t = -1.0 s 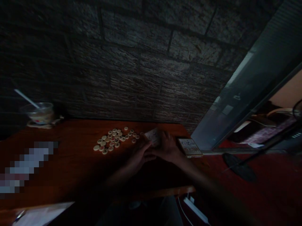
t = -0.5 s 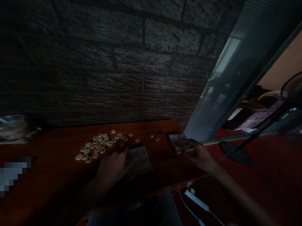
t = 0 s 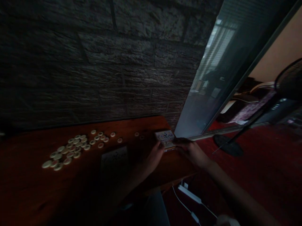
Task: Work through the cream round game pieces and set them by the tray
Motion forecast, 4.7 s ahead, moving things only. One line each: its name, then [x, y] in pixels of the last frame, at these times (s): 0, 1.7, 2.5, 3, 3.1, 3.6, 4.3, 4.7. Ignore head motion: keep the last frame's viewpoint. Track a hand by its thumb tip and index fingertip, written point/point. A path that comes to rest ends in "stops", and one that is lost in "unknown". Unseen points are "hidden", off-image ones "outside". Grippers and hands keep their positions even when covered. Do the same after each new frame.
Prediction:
printed game box lid: [115, 163] hidden [119, 163] [121, 161] [119, 162] [111, 160] [160, 148] [165, 143]
white box tray: hidden hidden [115, 178] [107, 181] [105, 182] [97, 185] [99, 170] [100, 173]
closed printed game box: [167, 139] [159, 122] stops
right hand: [177, 148]/[170, 144] [167, 127]/[161, 125] [131, 172]/[127, 139] [121, 188]/[111, 147] [119, 187]/[108, 147] [107, 184]/[97, 148] [160, 167]/[153, 139] [162, 157]/[155, 133]

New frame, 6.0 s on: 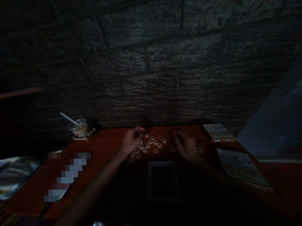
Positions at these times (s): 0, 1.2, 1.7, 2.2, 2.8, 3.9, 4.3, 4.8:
cream round piece, black character: hidden [149, 140] [149, 142] [148, 140] [152, 149] [151, 149] hidden hidden
left hand: [141, 134]/[145, 133] [151, 141]/[152, 138] [151, 143]/[151, 142] [149, 141]/[151, 140] [154, 148]/[157, 149] [152, 143]/[153, 147] [157, 152]/[157, 150] [156, 153]/[156, 152]
right hand: [174, 136]/[171, 135] [170, 137]/[167, 136] [171, 137]/[168, 136] [171, 138]/[168, 136] [171, 139]/[167, 137] [171, 138]/[168, 137] [171, 141]/[168, 141] [167, 144]/[164, 142]

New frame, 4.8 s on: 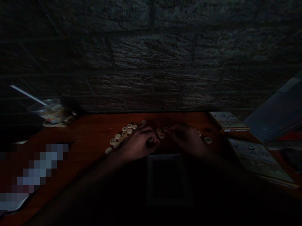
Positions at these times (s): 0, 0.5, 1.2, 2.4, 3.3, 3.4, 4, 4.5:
cream round piece, red character: [157, 141] [156, 142] [156, 142] [155, 137] [155, 138] [155, 138] [154, 138] [153, 135]
cream round piece, red character: [161, 136] [161, 137] [165, 137] [167, 132] [167, 136] stops
left hand: [157, 143]/[158, 142] [157, 145]/[159, 143] [157, 144]/[157, 142] [156, 140]/[159, 134] [158, 142]/[156, 139] [157, 143]/[155, 139] [161, 145]/[151, 140] [156, 137]/[153, 136]
right hand: [171, 133]/[167, 131] [165, 142]/[161, 138] [166, 141]/[164, 139] [168, 132]/[165, 131] [168, 135]/[164, 134] [169, 134]/[164, 131] [170, 133]/[166, 135] [171, 133]/[166, 135]

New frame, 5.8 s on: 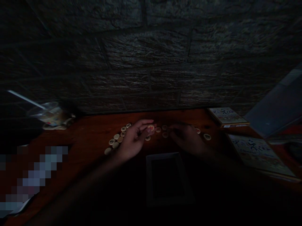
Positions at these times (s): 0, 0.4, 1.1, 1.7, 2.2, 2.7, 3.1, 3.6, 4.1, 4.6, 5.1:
cream round piece, red character: [151, 128] [160, 138] [163, 142] [162, 142] [162, 142] [162, 142] [162, 142] [162, 142] [162, 142] hidden hidden
cream round piece, black character: hidden hidden hidden hidden hidden hidden [130, 136] [129, 135] [147, 126] [160, 135] [163, 136]
left hand: [154, 128]/[154, 123] [162, 138]/[160, 126] [129, 119]/[131, 118] [125, 130]/[130, 125] [123, 137]/[129, 133] [129, 142]/[137, 139] [132, 143]/[134, 140] [132, 139]/[132, 136] [151, 128]/[149, 122] [160, 138]/[159, 129] [163, 143]/[164, 135]
right hand: [170, 131]/[165, 131] [161, 144]/[157, 137] [163, 144]/[159, 141] [169, 133]/[164, 131] [170, 132]/[167, 129] [170, 133]/[165, 131] [170, 133]/[164, 130] [169, 133]/[163, 131] [170, 131]/[165, 130] [164, 138]/[158, 134] [160, 139]/[162, 142]

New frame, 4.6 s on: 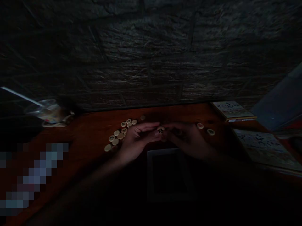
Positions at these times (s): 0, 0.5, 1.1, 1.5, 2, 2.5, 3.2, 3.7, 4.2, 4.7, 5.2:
left hand: [160, 133]/[160, 125] [164, 139]/[164, 131] [161, 134]/[162, 128] [165, 141]/[166, 130] [162, 134]/[162, 129] [166, 139]/[165, 129] [164, 142]/[167, 133] [164, 137]/[163, 131] [162, 136]/[166, 132] [163, 137]/[163, 126] [161, 134]/[162, 131]
right hand: [165, 134]/[159, 129] [161, 135]/[162, 138] [161, 137]/[159, 133] [161, 137]/[161, 136] [161, 136]/[157, 135] [159, 137]/[158, 136] [158, 140]/[162, 140] [159, 137]/[158, 139] [159, 141]/[161, 139] [164, 134]/[161, 125] [161, 141]/[159, 132]

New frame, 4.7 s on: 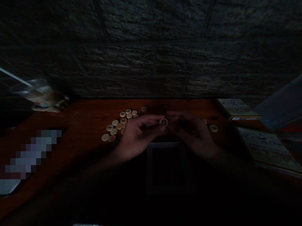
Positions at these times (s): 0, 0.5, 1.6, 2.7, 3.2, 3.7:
cream round piece, black character: [164, 122] [165, 127] hidden hidden [151, 150] [151, 150]
left hand: [168, 129]/[167, 118] [165, 126]/[166, 124] [156, 120]/[160, 124] [157, 122]/[160, 129] [147, 112]/[151, 117] [144, 112]/[149, 116]
right hand: [169, 126]/[166, 117] [165, 134]/[163, 124] [160, 154]/[149, 150] [156, 154]/[146, 154] [167, 144]/[163, 148] [172, 126]/[167, 124]

